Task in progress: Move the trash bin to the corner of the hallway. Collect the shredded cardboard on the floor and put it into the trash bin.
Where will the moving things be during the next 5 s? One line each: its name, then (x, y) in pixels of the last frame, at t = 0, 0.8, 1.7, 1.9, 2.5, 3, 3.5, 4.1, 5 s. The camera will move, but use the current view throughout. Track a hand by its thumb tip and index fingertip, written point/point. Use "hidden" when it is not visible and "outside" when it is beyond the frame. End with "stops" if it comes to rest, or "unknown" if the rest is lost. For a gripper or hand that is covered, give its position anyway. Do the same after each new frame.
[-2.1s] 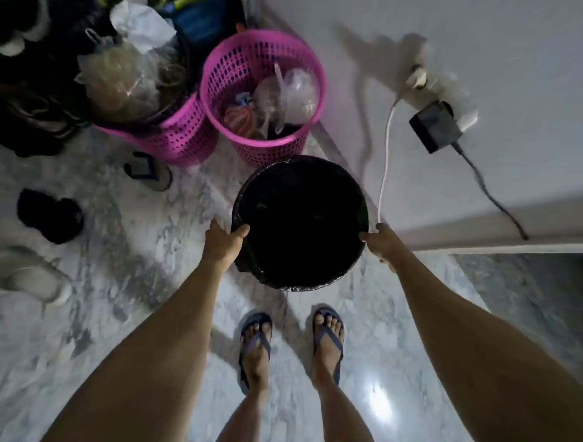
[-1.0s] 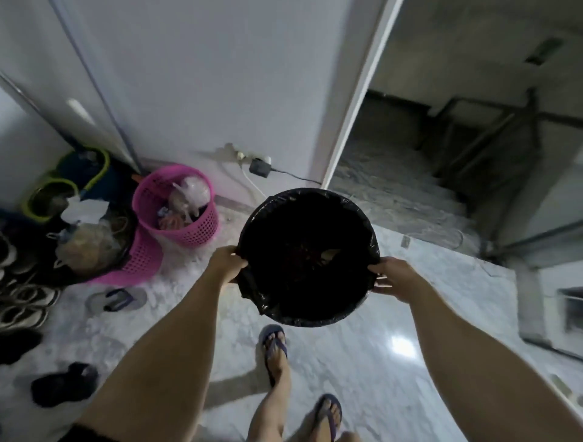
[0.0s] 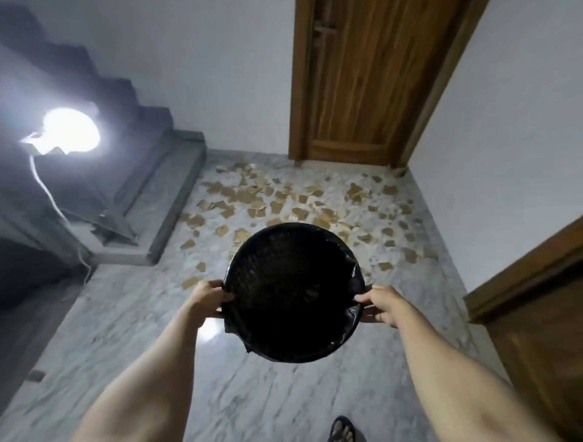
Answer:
pink trash bin with black liner: (293, 292) (453, 302) (439, 322) (437, 322) (453, 320) stops
bunch of torn cardboard pieces: hidden (349, 261) (349, 261) (349, 261) (349, 261) (349, 261) (349, 261) (355, 257) (379, 248)
bunch of torn cardboard pieces: hidden hidden (389, 267) (389, 267) (389, 267) (389, 267) (384, 269) (377, 257) (407, 254)
left hand: (228, 301)/(233, 296) (438, 250)/(439, 250) (435, 276)/(434, 276) (434, 275)/(433, 275) (415, 265)/(410, 262) (370, 268)/(372, 261) (363, 263)/(361, 260) (356, 256)/(352, 247) (384, 244)/(380, 235)
right hand: (357, 304)/(355, 299) (532, 309)/(530, 309) (488, 326)/(490, 324) (485, 327)/(486, 327) (454, 273)/(460, 272) (390, 266)/(389, 262) (386, 263)/(384, 261) (373, 256)/(377, 255) (403, 249)/(411, 249)

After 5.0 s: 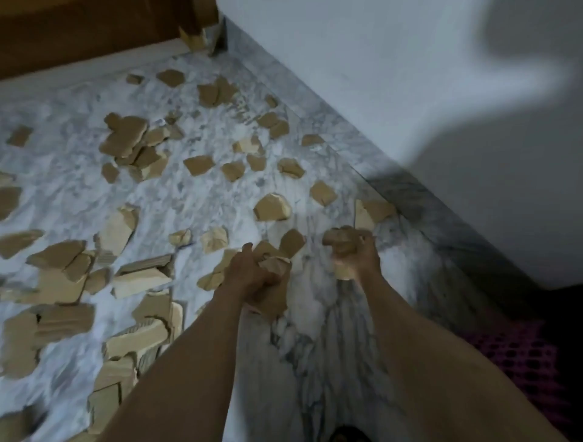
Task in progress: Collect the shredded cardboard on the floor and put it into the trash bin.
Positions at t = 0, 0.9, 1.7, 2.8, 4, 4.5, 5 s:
bunch of torn cardboard pieces: (271, 284) (312, 255) (330, 261) (282, 228) (154, 318) (168, 330) (152, 303)
bunch of torn cardboard pieces: (343, 253) (373, 226) (369, 227) (309, 196) (226, 259) (217, 273) (215, 250)
left hand: (280, 276)/(250, 242) (322, 252)/(306, 227) (339, 252)/(331, 232) (282, 218)/(269, 200) (148, 322)/(140, 304) (158, 331)/(134, 315) (146, 304)/(134, 289)
right hand: (332, 253)/(348, 238) (368, 230)/(373, 227) (365, 238)/(380, 221) (309, 203)/(321, 185) (215, 270)/(234, 241) (218, 290)/(226, 242) (210, 260)/(208, 233)

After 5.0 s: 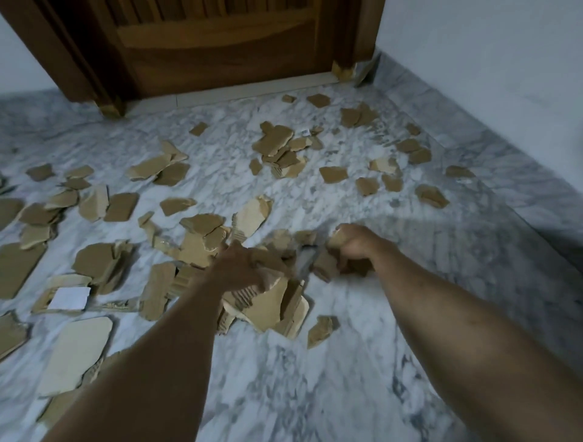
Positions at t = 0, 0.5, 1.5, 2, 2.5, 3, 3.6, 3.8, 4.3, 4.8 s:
bunch of torn cardboard pieces: (267, 293) (270, 287) (195, 295) (200, 325) (193, 410) (206, 399) outside outside outside outside
bunch of torn cardboard pieces: (335, 260) (340, 248) (289, 262) (263, 279) (316, 360) (280, 367) (172, 418) outside outside outside
left hand: (269, 290)/(257, 273) (265, 282)/(267, 256) (192, 288)/(180, 288) (217, 328)/(222, 324) (193, 410)/(165, 418) (201, 400)/(175, 390) outside outside outside outside
right hand: (333, 266)/(333, 239) (333, 258)/(337, 237) (292, 259)/(302, 242) (257, 286)/(269, 268) (302, 361)/(332, 325) (274, 371)/(290, 335) (152, 437)/(166, 382) outside outside outside

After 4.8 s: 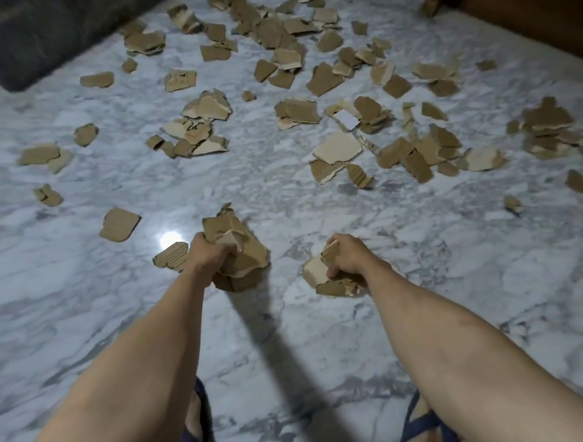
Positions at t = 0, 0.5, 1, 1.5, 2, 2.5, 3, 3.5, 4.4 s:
bunch of torn cardboard pieces: (238, 251) (229, 260) (181, 259) (184, 261) (146, 222) (144, 169) (179, 124) (161, 128) (149, 144)
bunch of torn cardboard pieces: (330, 274) (321, 274) (259, 244) (231, 245) (200, 192) (205, 152) (208, 161) (230, 132) (203, 97)
left hand: (240, 248)/(225, 241) (227, 256)/(216, 257) (180, 257)/(173, 261) (182, 253)/(176, 252) (141, 214)/(126, 218) (139, 161)/(137, 170) (184, 111)/(173, 120) (157, 125)/(154, 131) (145, 139)/(147, 148)
right hand: (326, 276)/(327, 246) (320, 278)/(320, 251) (253, 245)/(258, 228) (221, 242)/(231, 227) (190, 187)/(204, 169) (191, 148)/(212, 127) (203, 149)/(214, 132) (221, 132)/(226, 121) (195, 96)/(205, 84)

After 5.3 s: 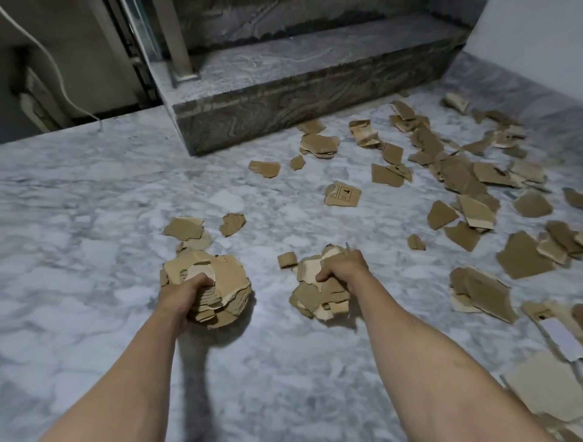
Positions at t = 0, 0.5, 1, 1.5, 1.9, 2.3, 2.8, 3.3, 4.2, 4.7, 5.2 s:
bunch of torn cardboard pieces: (211, 287) (191, 290) (187, 249) (196, 248) (196, 252) (200, 255) (133, 276) (121, 316) (166, 271) (233, 257) (243, 220)
bunch of torn cardboard pieces: (322, 287) (278, 261) (275, 258) (267, 228) (246, 249) (252, 251) (238, 235) (201, 305) (231, 269) (303, 292) (335, 237)
left hand: (215, 282)/(204, 283) (192, 283)/(181, 286) (183, 243)/(180, 243) (202, 242)/(192, 235) (204, 246)/(198, 232) (209, 251)/(202, 239) (128, 272)/(127, 274) (117, 309)/(117, 313) (161, 261)/(161, 264) (230, 252)/(228, 256) (244, 212)/(238, 218)
right hand: (314, 277)/(342, 255) (266, 259)/(286, 230) (266, 256)/(283, 234) (259, 230)/(257, 193) (245, 245)/(241, 220) (244, 255)/(246, 229) (229, 241)/(231, 221) (193, 310)/(195, 285) (216, 266)/(224, 255) (288, 286)/(297, 260) (327, 227)/(333, 218)

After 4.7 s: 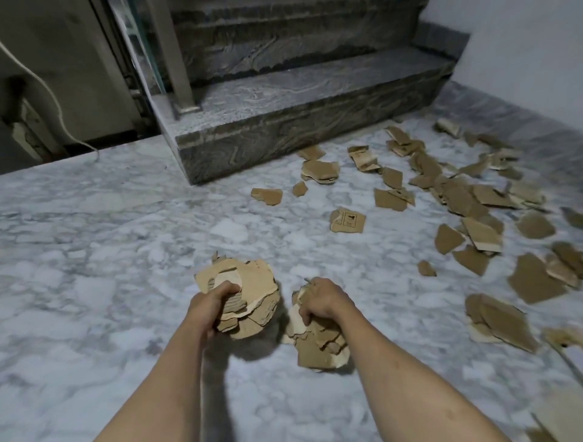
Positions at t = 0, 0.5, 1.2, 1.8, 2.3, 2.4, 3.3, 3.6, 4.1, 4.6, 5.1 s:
bunch of torn cardboard pieces: (241, 294) (253, 255) (272, 204) (283, 210) (285, 214) (284, 210) (328, 179) (324, 184) (273, 172) (295, 170) (312, 194)
bunch of torn cardboard pieces: (317, 330) (349, 270) (349, 230) (347, 244) (346, 215) (344, 204) (381, 167) (356, 149) (311, 164) (355, 149) (352, 172)
left hand: (238, 289)/(236, 293) (253, 247)/(247, 252) (279, 195)/(266, 193) (293, 204)/(273, 202) (295, 208)/(280, 211) (291, 203)/(281, 210) (335, 171)/(317, 162) (329, 174)/(320, 175) (274, 167)/(269, 172) (298, 162)/(294, 166) (319, 189)/(306, 182)
right hand: (301, 325)/(308, 294) (341, 260)/(345, 250) (345, 224)/(350, 208) (341, 228)/(367, 225) (345, 200)/(362, 199) (343, 189)/(364, 187) (378, 153)/(381, 162) (351, 135)/(356, 137) (303, 156)/(324, 143) (341, 136)/(357, 139) (346, 165)/(370, 157)

